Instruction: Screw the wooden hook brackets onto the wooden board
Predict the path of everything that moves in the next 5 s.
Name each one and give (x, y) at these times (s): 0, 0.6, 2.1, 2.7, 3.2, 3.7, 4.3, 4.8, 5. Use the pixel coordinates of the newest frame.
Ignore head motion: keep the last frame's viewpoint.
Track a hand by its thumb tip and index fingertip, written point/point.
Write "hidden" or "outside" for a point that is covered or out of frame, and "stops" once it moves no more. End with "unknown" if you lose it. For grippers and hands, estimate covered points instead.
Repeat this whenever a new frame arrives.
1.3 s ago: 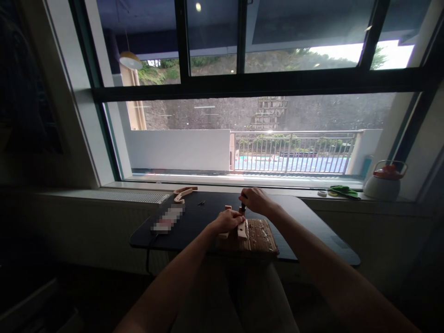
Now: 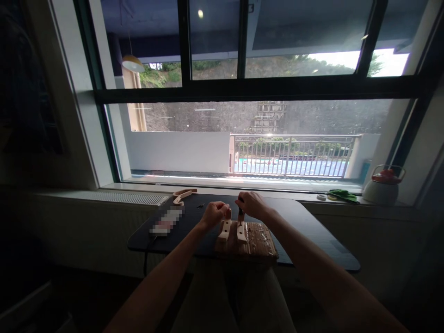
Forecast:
black-handled screwdriver: (241, 210) (242, 214) (239, 219) (240, 216) stops
left hand: (229, 206)/(231, 212) (230, 227)/(227, 231) (246, 234)/(239, 231) (245, 232)/(240, 229) (246, 229)/(246, 225) (252, 219)/(250, 223) (250, 221)/(249, 224) stops

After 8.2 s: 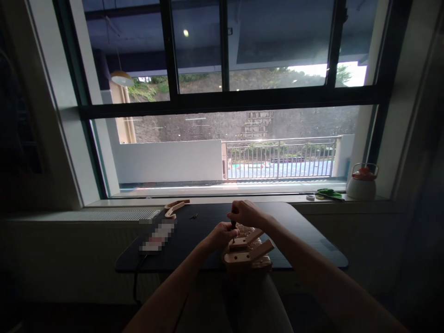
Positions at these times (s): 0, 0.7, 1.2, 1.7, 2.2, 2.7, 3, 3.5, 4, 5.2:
black-handled screwdriver: (233, 224) (231, 222) (231, 222) (231, 221) (232, 222) (232, 223) (232, 223) (233, 222) (231, 223) (256, 219)
left hand: (241, 233)/(240, 236) (239, 233)/(240, 236) (239, 233)/(239, 237) (239, 233)/(239, 236) (240, 233)/(239, 236) (240, 231)/(240, 235) (240, 231)/(239, 236) (239, 231)/(237, 236) (239, 232)/(239, 236) (223, 262)/(221, 251)
right hand: (229, 215)/(233, 214) (225, 211)/(228, 211) (228, 215)/(229, 214) (230, 213)/(229, 215) (231, 214)/(229, 215) (231, 215)/(229, 213) (229, 214)/(232, 215) (228, 213)/(232, 216) (228, 214)/(227, 216) (257, 216)/(256, 219)

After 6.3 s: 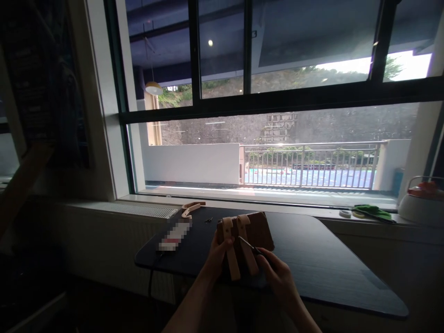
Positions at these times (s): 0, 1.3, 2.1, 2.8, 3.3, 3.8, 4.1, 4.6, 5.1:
wooden board with hook brackets: (245, 239) (239, 230) (238, 227) stops
black-handled screwdriver: (254, 249) (258, 241) (252, 233) (259, 243) (256, 246) (256, 246) (256, 247) (256, 245) (256, 244)
left hand: (232, 237)/(228, 226) (227, 227)/(229, 226) (238, 241)/(241, 234) (230, 233)/(222, 223) (228, 230)/(220, 220) (227, 232)/(220, 222) (228, 232)/(221, 224) (229, 233)/(221, 223) (229, 236)/(223, 223)
right hand: (260, 256)/(256, 248) (260, 247)/(257, 246) (253, 235)/(248, 230) (259, 247)/(257, 238) stops

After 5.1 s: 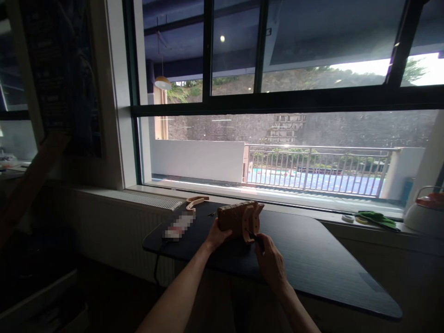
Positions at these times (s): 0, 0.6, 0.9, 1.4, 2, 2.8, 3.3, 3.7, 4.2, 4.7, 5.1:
left hand: (231, 231)/(226, 219) (243, 220)/(238, 201) (253, 223)/(246, 208) (249, 224)/(244, 207) (242, 230)/(244, 205) stops

